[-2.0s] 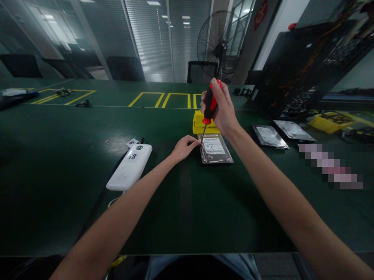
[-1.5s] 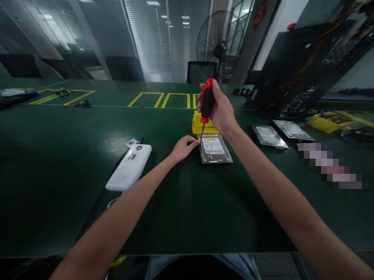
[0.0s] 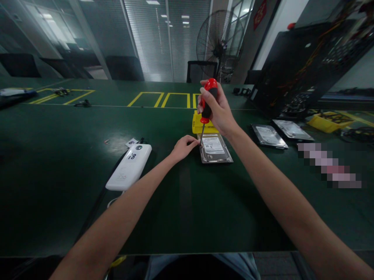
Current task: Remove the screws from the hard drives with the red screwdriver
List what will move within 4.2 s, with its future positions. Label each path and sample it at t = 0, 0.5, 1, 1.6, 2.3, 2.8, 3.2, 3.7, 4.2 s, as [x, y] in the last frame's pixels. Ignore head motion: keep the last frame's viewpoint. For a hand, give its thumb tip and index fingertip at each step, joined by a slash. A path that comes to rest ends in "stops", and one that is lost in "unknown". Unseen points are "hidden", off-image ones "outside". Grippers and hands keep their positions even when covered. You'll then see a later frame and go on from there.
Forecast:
right hand: [203, 91]/[202, 84] [205, 91]/[201, 85] [203, 94]/[205, 79] [208, 89]/[203, 80] [203, 94]/[204, 75] [204, 92]/[201, 83] [212, 88]/[201, 82] [206, 92]/[206, 85] [220, 83]/[202, 81]

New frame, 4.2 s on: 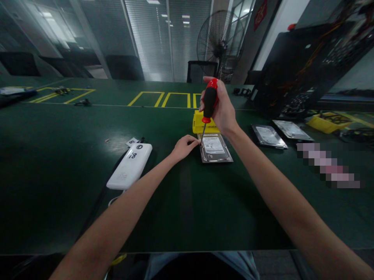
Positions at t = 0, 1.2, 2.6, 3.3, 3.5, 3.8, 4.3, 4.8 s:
right hand: [221, 83]/[203, 81] [205, 94]/[206, 87] [217, 85]/[208, 71] [208, 92]/[208, 71] [213, 91]/[209, 72] [209, 89]/[211, 79] [222, 81]/[210, 82] [224, 78]/[204, 90]

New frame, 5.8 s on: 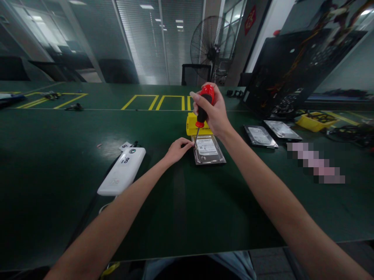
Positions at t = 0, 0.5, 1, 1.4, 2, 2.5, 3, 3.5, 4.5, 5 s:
right hand: [196, 96]/[201, 90] [197, 95]/[202, 90] [195, 97]/[200, 91] [195, 95]/[201, 92] [199, 93]/[193, 86] [193, 96]/[198, 88] [197, 92]/[202, 87] [205, 88]/[193, 86] [193, 96]/[195, 89] [197, 95]/[199, 87]

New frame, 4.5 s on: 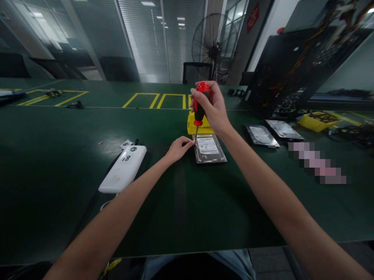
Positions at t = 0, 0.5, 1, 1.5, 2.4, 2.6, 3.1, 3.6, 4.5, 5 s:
red and black screwdriver: [200, 108] [203, 109] [199, 107] [199, 108] [200, 106] [202, 106] [207, 106] [206, 105] [208, 104] [268, 82]
right hand: [195, 93]/[198, 86] [199, 93]/[201, 84] [201, 90]/[193, 86] [194, 94]/[197, 87] [200, 89]/[194, 84] [200, 91]/[195, 85] [197, 93]/[200, 84] [205, 88]/[195, 82] [199, 93]/[202, 92] [282, 56]/[280, 65]

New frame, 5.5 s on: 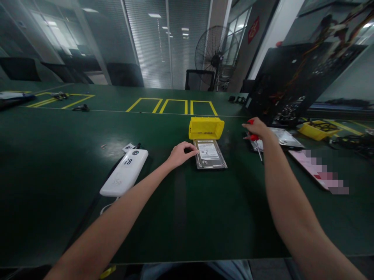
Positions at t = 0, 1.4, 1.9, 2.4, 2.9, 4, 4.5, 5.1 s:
left hand: [198, 152]/[196, 152] [196, 147]/[196, 152] [195, 146]/[196, 153] [195, 146]/[196, 153] [195, 146]/[196, 152] [188, 134]/[187, 133] stops

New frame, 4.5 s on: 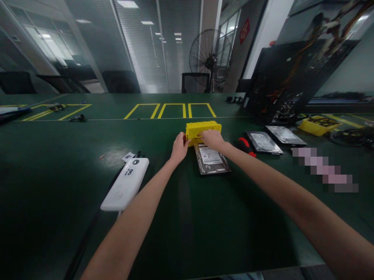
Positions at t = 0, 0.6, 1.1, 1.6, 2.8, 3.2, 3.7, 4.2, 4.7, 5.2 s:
left hand: [189, 141]/[188, 140] [189, 141]/[188, 139] [189, 141]/[188, 139] [189, 141]/[188, 140] [232, 174]/[229, 166] [232, 171]/[232, 166] [232, 172]/[232, 166] [231, 172]/[233, 168] [232, 172]/[233, 169] [232, 172]/[231, 170]
right hand: [200, 136]/[199, 136] [199, 138]/[199, 138] [198, 139]/[196, 137] [198, 140]/[197, 139] [232, 170]/[228, 170] [234, 171]/[230, 170] [235, 172]/[231, 171] [237, 175]/[232, 172] stops

